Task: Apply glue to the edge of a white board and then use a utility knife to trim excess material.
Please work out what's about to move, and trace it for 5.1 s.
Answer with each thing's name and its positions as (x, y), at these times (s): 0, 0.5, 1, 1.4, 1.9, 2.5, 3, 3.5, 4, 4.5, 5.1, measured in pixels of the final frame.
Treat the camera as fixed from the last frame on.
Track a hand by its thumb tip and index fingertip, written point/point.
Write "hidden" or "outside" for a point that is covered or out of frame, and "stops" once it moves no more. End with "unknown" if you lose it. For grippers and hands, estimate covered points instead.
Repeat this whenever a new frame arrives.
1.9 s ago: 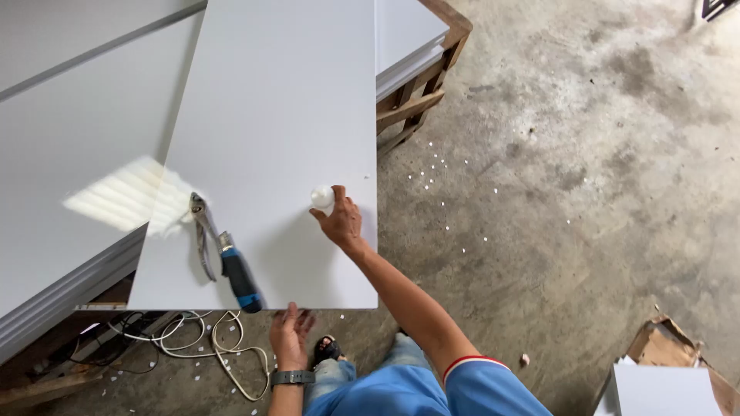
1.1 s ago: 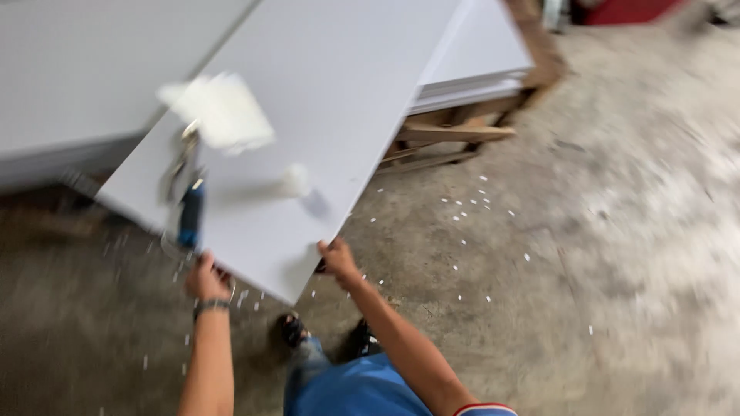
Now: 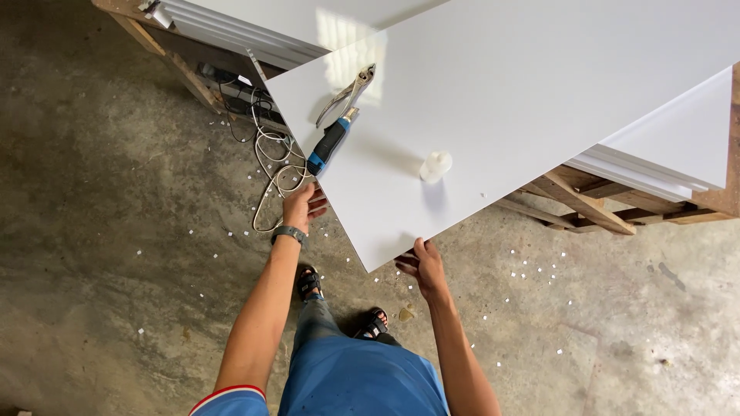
long thin edge strip: (313, 173) (324, 173) (329, 167) (327, 163) (326, 164) (325, 158) (325, 156) (325, 151) (322, 139) (321, 142) (323, 167)
left hand: (314, 183)/(318, 187) (278, 96)/(285, 105) (292, 91)/(294, 96) (292, 91)/(294, 96) (291, 91)/(292, 97) (292, 88)/(293, 95) (291, 85)/(292, 90) (296, 81)/(295, 83) (298, 75)/(298, 79) (298, 75)/(299, 78) (290, 92)/(291, 96)
right hand: (420, 238)/(408, 240) (388, 277)/(379, 273) (393, 280)/(391, 278) (392, 280)/(388, 277) (394, 279)/(389, 278) (390, 276)/(384, 274) (389, 274)/(384, 271) (387, 279)/(385, 276) (381, 279)/(388, 282) (379, 281)/(385, 282) (381, 288)/(386, 288)

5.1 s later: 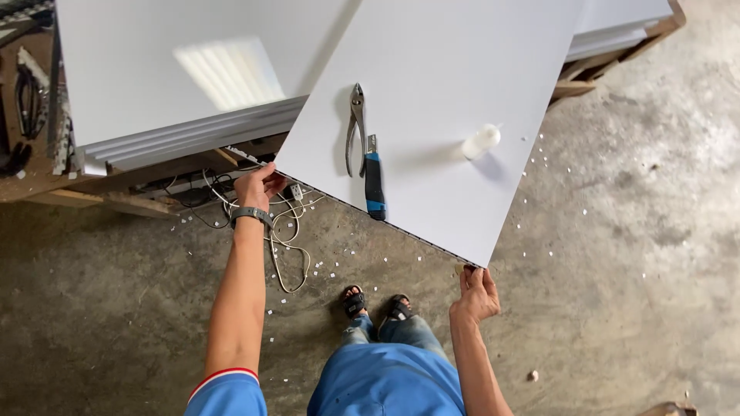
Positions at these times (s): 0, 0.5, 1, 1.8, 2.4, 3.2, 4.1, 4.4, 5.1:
small white glue bottle: (481, 142) (481, 142) (482, 154) (357, 204) (348, 203) (351, 204) (363, 210) (364, 211) (373, 215)
long thin edge strip: (354, 208) (351, 212) (358, 224) (355, 205) (341, 195) (346, 196) (356, 197) (356, 198) (363, 202)
left hand: (271, 164)/(271, 166) (266, 167)/(268, 170) (272, 180)/(274, 183) (286, 166)/(287, 168) (286, 166)/(288, 164) (288, 165)/(290, 163) stops
right hand: (480, 270)/(482, 266) (494, 277)/(498, 267) (460, 160)/(493, 140) (352, 216)/(363, 191) (342, 213)/(358, 196) (345, 213)/(360, 197) (356, 218)/(371, 202) (358, 219)/(373, 204) (366, 223)/(382, 207)

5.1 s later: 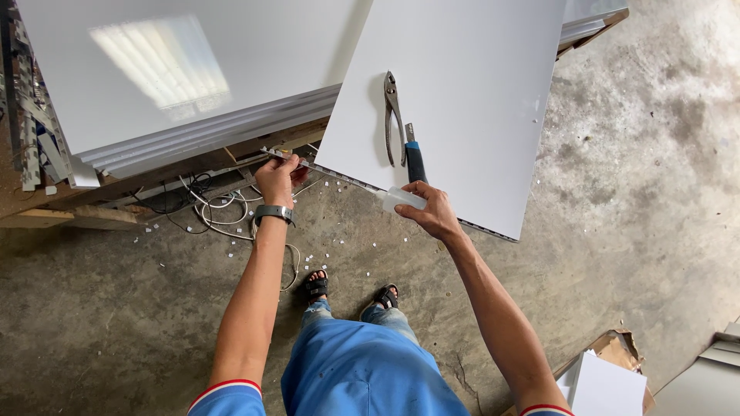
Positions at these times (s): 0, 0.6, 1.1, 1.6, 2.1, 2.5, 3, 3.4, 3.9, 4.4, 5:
small white glue bottle: (404, 201) (413, 207) (414, 207) (423, 209) (434, 214) (435, 215) (442, 220) (446, 220) (455, 225) (457, 227) (467, 233)
left hand: (294, 157)/(294, 156) (293, 155)/(294, 154) (291, 154)/(293, 154) (291, 153)/(292, 151) (290, 151)/(292, 150) (290, 150)/(291, 149) (288, 149)/(289, 149) (287, 148)/(287, 148) stops
right hand: (398, 210)/(405, 193) (408, 215)/(414, 198) (410, 217)/(416, 200) (416, 219)/(424, 202) (429, 223)/(435, 207) (430, 224)/(437, 207) (437, 227)/(444, 212) (439, 228)/(447, 212) (447, 232)/(455, 217) (451, 234)/(458, 220) (461, 240)/(469, 226)

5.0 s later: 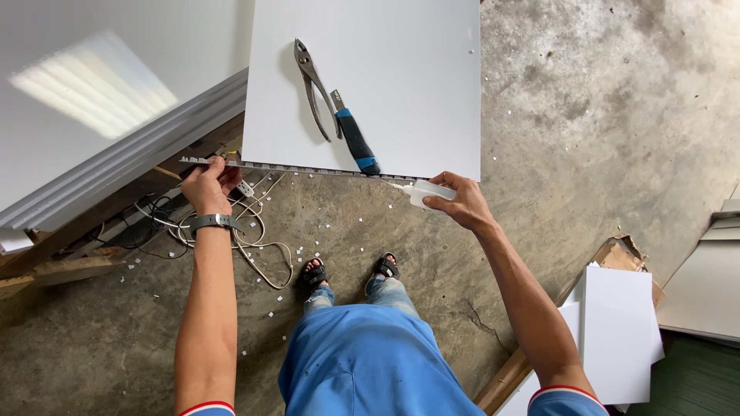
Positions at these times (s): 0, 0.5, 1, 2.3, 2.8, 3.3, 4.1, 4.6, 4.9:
small white glue bottle: (430, 194) (433, 195) (441, 196) (458, 201) (460, 202) (468, 203) (476, 204) (481, 206) (487, 207)
long thin edge strip: (331, 172) (327, 172) (324, 172) (319, 173) (318, 173) (317, 172) (312, 174) stops
left hand: (220, 158)/(220, 158) (216, 158)/(216, 158) (215, 157)/(215, 158) (211, 159)/(211, 159) (210, 159)/(209, 159) (209, 158)/(208, 158) (205, 160)/(204, 159) stops
right hand: (425, 203)/(431, 187) (428, 203)/(434, 188) (435, 203)/(441, 187) (454, 207)/(459, 193) (455, 207)/(461, 195) (463, 206)/(468, 193) (473, 209)/(478, 198) (477, 210)/(483, 199) (483, 210)/(488, 202)

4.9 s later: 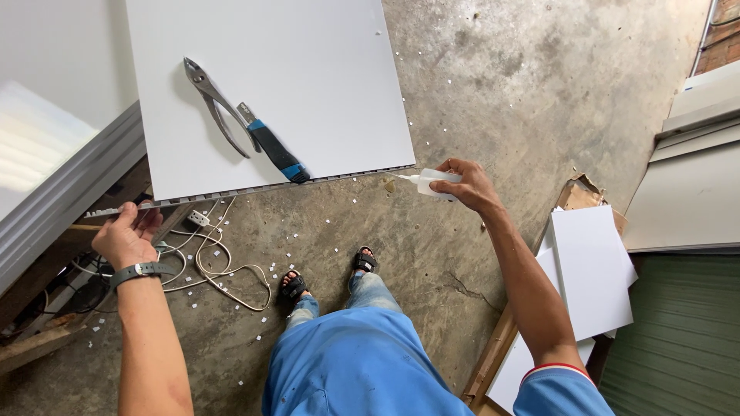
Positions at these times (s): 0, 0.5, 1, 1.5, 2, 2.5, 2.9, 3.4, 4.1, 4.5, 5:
small white glue bottle: (437, 183) (444, 181) (450, 181) (450, 180) (451, 179) (453, 179) stops
left hand: (131, 204)/(131, 206) (130, 203)/(131, 205) (132, 200)/(136, 204) (127, 198)/(135, 202) (128, 200)/(136, 203) (138, 199)/(142, 202) (149, 193)/(149, 196) (144, 194)/(148, 197) stops
right hand: (433, 187)/(438, 177) (441, 185)/(445, 174) (445, 184)/(450, 175) (445, 182)/(449, 174) (446, 182)/(450, 173) (449, 181)/(453, 173) stops

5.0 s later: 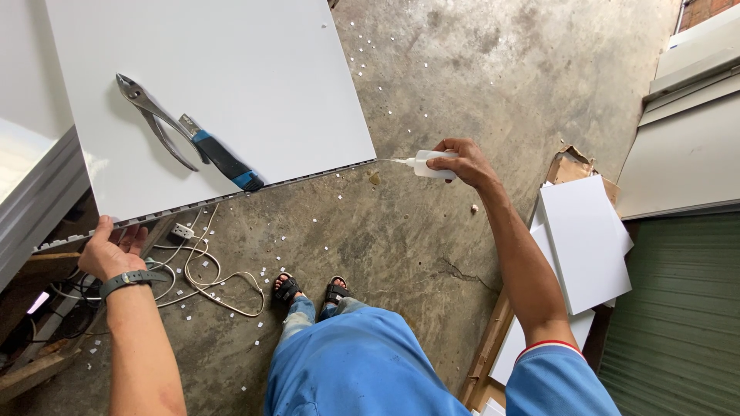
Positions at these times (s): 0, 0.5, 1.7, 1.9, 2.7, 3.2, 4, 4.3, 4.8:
small white glue bottle: (434, 164) (430, 165) (294, 224) (217, 263) outside outside stops
long thin edge strip: (208, 201) (210, 201) (100, 293) (100, 293) (161, 188) (171, 196) (231, 176) (217, 172) (247, 167)
left hand: (105, 220)/(112, 222) (107, 218)/(114, 221) (269, 275)/(218, 247) (240, 259)/(202, 246) outside (170, 236)/(122, 200) (194, 206)/(171, 173) (198, 205)/(167, 169) (199, 201)/(174, 175)
right hand: (430, 164)/(433, 156) (427, 164)/(430, 157) (292, 248)/(293, 205) (227, 282)/(218, 241) (209, 210)/(204, 165) (196, 209)/(204, 166) (206, 206)/(208, 165) (205, 207)/(205, 168) (216, 205)/(229, 159)

